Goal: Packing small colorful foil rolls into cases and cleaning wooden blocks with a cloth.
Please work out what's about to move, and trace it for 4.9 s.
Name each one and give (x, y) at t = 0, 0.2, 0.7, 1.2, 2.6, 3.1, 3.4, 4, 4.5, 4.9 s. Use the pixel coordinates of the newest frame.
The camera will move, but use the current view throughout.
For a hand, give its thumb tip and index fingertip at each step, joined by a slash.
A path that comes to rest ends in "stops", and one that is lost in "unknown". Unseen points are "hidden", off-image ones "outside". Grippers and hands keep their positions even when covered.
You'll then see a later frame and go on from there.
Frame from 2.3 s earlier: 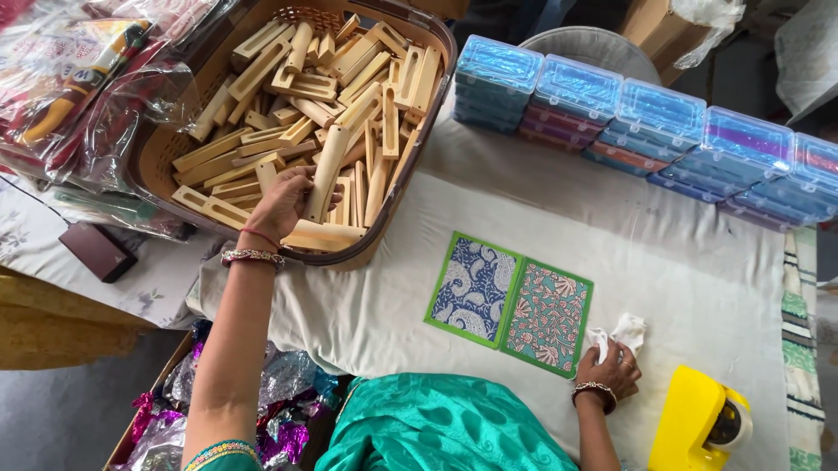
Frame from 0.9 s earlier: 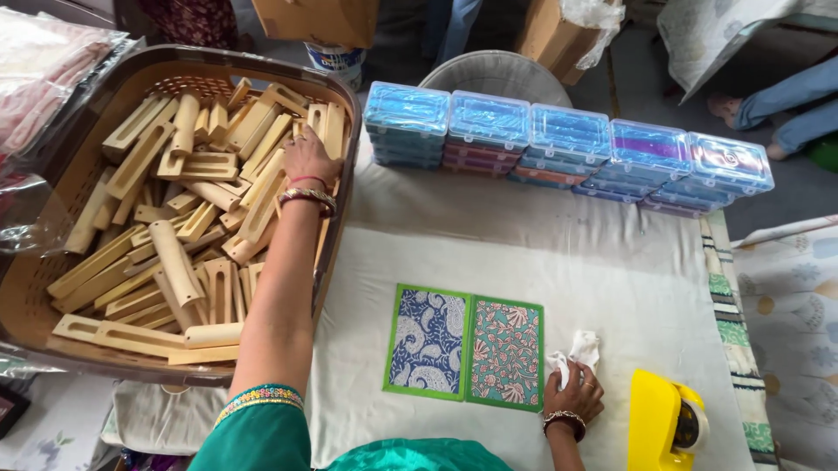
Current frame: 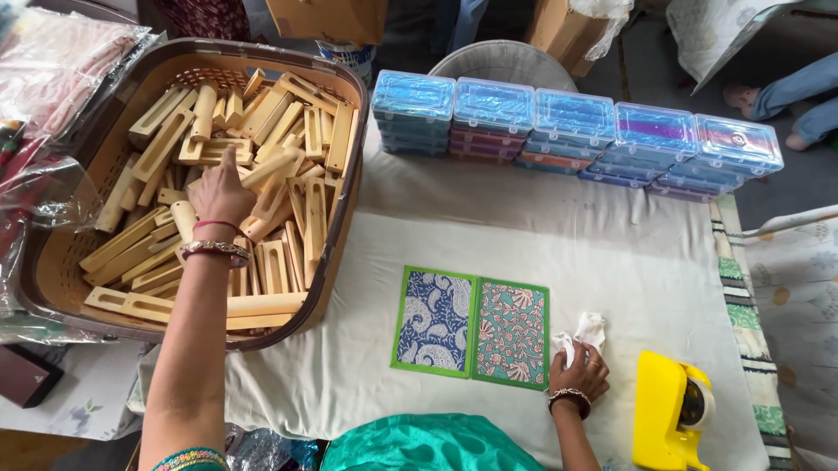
white wiping cloth: (583, 335) (584, 333) (585, 334) (585, 336) (584, 328) (593, 356) (513, 335) (476, 284) (466, 289) (443, 312)
slotted wooden block: hidden hidden hidden hidden (478, 302) (465, 312) (461, 318) (451, 330) (445, 330) (464, 308)
slotted wooden block: (268, 169) (236, 143) (191, 181) stops
left hand: (255, 197)/(238, 152) (242, 177)/(234, 172) (246, 200)/(234, 186) (348, 140)/(329, 126) (481, 319)/(473, 311) (445, 332)/(436, 307) (449, 360)/(436, 330) (439, 354)/(430, 341) stops
right hand: (562, 353)/(574, 343) (563, 354)/(573, 343) (564, 354)/(574, 343) (565, 354)/(577, 344) (555, 350)/(569, 334) (586, 365)/(599, 357) (508, 357)/(517, 343) (473, 315)/(471, 293) (466, 326)/(459, 307) (448, 355)/(438, 330)

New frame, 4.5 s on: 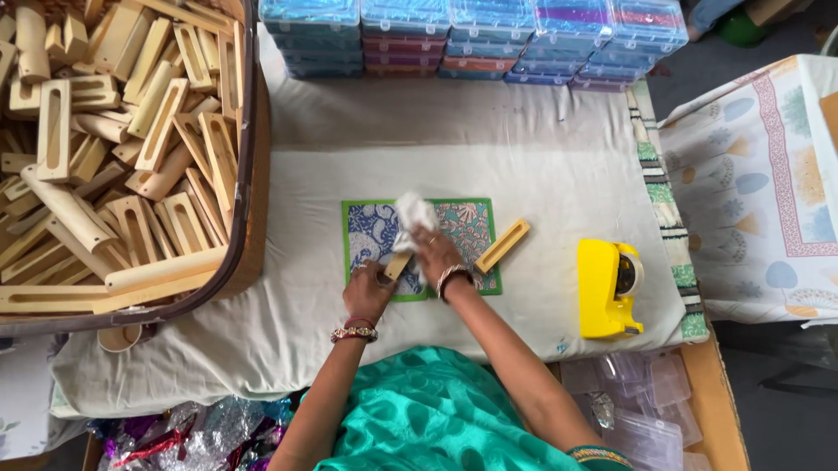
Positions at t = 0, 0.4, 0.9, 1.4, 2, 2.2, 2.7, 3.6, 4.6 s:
white wiping cloth: (414, 216) (394, 242) (392, 244) (405, 229) (401, 217) (397, 234) (420, 256) (381, 250) (396, 266)
slotted wooden block: (399, 259) (415, 234) (415, 231) (392, 265) (406, 209) (406, 214) (401, 224) (398, 230) (401, 239)
left hand: (397, 281)/(383, 274) (392, 283)/(381, 271) (391, 281)/(381, 271) (393, 275)/(390, 270) (401, 270)/(383, 256) (401, 271)/(385, 252) (399, 261)/(390, 264) (384, 278)/(381, 272) (383, 277)/(380, 274)
right hand: (420, 252)/(410, 235) (406, 283)/(392, 260) (409, 278)/(392, 260) (409, 262)/(401, 239) (408, 254)/(396, 237) (408, 270)/(398, 255) (427, 245)/(428, 238) (391, 282)/(383, 260) (414, 269)/(397, 264)

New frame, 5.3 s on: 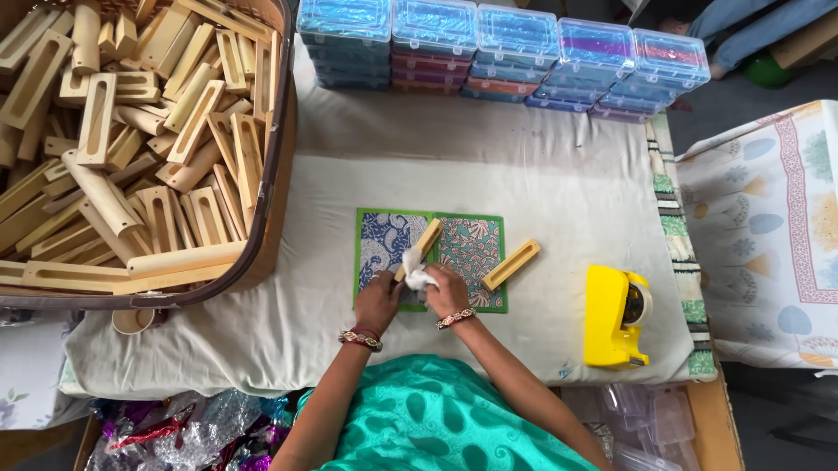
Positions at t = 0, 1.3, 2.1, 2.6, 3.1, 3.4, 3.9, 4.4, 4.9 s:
white wiping cloth: (415, 271) (399, 264) (402, 285) (406, 243) (393, 263) (410, 248) (425, 247) (392, 262) (434, 269)
slotted wooden block: (422, 247) (416, 241) (413, 261) (399, 277) (410, 253) (401, 271) (402, 263) (402, 262) (412, 274)
left hand: (401, 285)/(394, 281) (390, 274)/(394, 282) (391, 285)/(398, 290) (388, 276)/(394, 289) (383, 268)/(397, 290) (398, 275)/(397, 290) (384, 267)/(403, 280) (377, 269)/(394, 287) (400, 275)/(408, 291)
right hand: (432, 283)/(424, 274) (414, 283)/(403, 266) (414, 298)/(405, 281) (428, 263)/(413, 232) (416, 284)/(398, 251) (420, 258)/(414, 238) (432, 262)/(433, 226) (421, 271)/(398, 243) (432, 261)/(428, 239)

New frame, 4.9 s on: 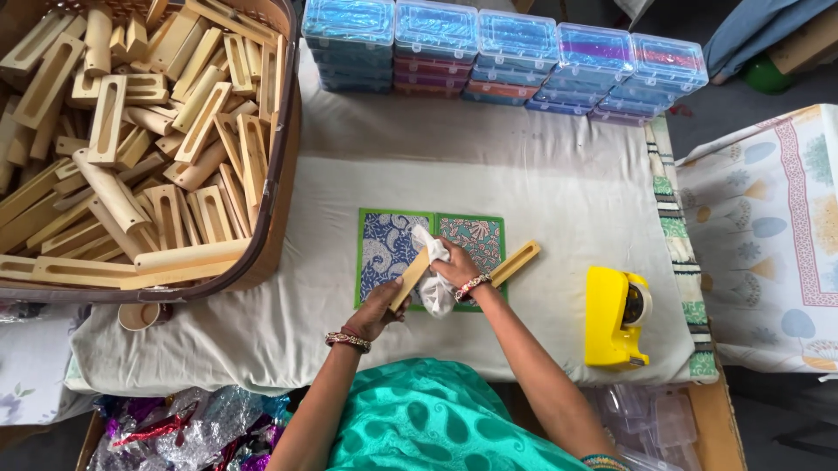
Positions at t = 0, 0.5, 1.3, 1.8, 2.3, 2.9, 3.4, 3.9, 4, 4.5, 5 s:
white wiping cloth: (433, 272) (414, 268) (442, 264) (397, 258) (429, 275) (436, 262) (407, 269) (410, 294) (408, 300) (403, 306) (393, 293)
slotted wooden block: (411, 277) (410, 265) (396, 253) (412, 243) (410, 257) (419, 268) (399, 271) (395, 273) (397, 271) (402, 274) (406, 268)
left hand: (400, 279)/(408, 294) (393, 269)/(406, 282) (379, 266)/(398, 268) (384, 274)/(396, 274) (397, 269)/(378, 239) (428, 279)/(412, 228) (400, 286)/(385, 251) (390, 292)/(381, 272) (391, 293)/(384, 272) (389, 295)/(383, 277) (387, 299)/(382, 284)
right hand: (432, 264)/(428, 242) (428, 282)/(425, 247) (452, 235)/(456, 234) (390, 281)/(385, 257) (439, 241)/(445, 248) (431, 276)/(433, 260) (403, 265)/(403, 256) (412, 276)/(411, 258) (405, 280)/(408, 263) (405, 294)/(397, 278) (398, 306)/(384, 287)

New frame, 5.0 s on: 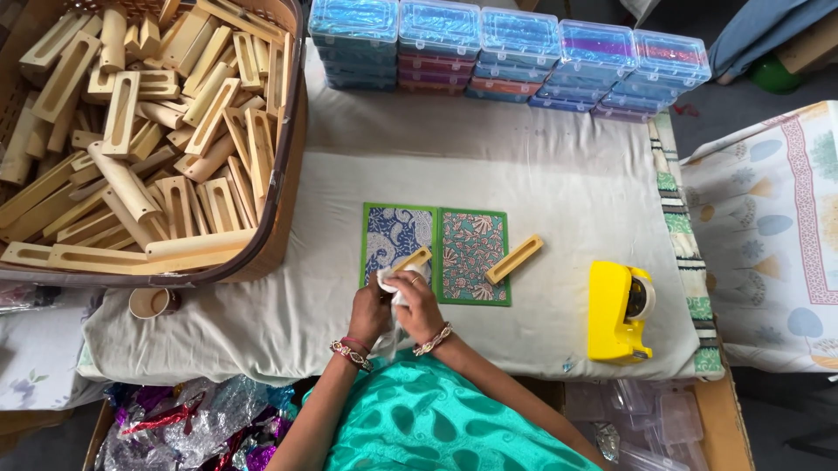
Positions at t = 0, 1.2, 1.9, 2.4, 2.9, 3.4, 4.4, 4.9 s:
white wiping cloth: (395, 285) (416, 290) (401, 276) (431, 279) (413, 274) (435, 284) (405, 249) (417, 276)
left hand: (390, 294)/(385, 278) (399, 291)/(392, 272) (402, 290)/(394, 277) (394, 283)/(385, 259) (400, 288)/(391, 274) (401, 282)/(410, 278) (388, 269)/(398, 282) (387, 268)/(399, 281)
right hand: (401, 299)/(387, 279) (421, 279)/(418, 254) (413, 298)/(394, 269) (450, 266)/(451, 255) (422, 278)/(415, 244) (454, 257)/(453, 240) (407, 261)/(408, 241) (420, 259)/(407, 248)

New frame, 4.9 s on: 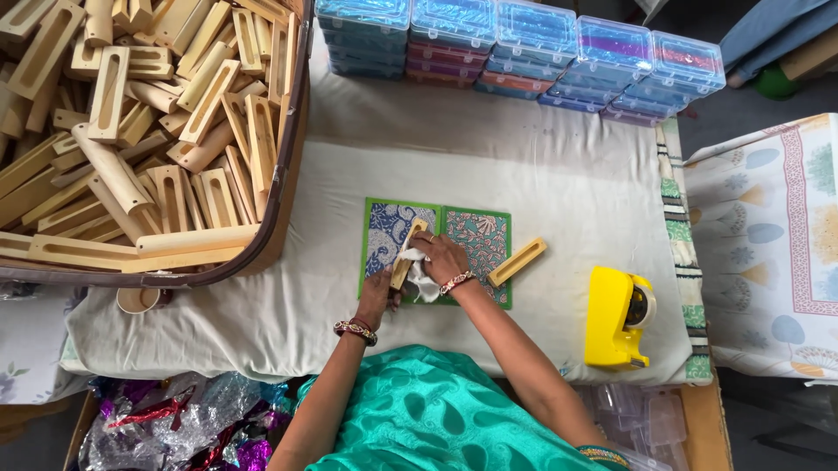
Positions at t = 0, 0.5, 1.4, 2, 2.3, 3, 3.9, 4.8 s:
white wiping cloth: (420, 275) (439, 297) (415, 240) (399, 291) (436, 281) (468, 234) (537, 313) (451, 282)
slotted wooden block: (409, 254) (405, 255) (408, 252) (411, 251) (420, 254) (450, 282) (395, 209) (386, 226)
left hand: (389, 265)/(400, 278) (386, 259)/(400, 280) (402, 269)/(407, 284) (384, 259)/(407, 278) (403, 255)/(413, 272) (449, 273)/(450, 270) (425, 236)/(413, 210) (449, 298)/(448, 285)
right hand: (424, 257)/(411, 245) (454, 288)/(451, 272) (418, 226)/(423, 218) (415, 306)/(400, 282) (449, 291)/(444, 266) (465, 232)/(467, 239) (532, 307)/(565, 287) (459, 300)/(459, 290)

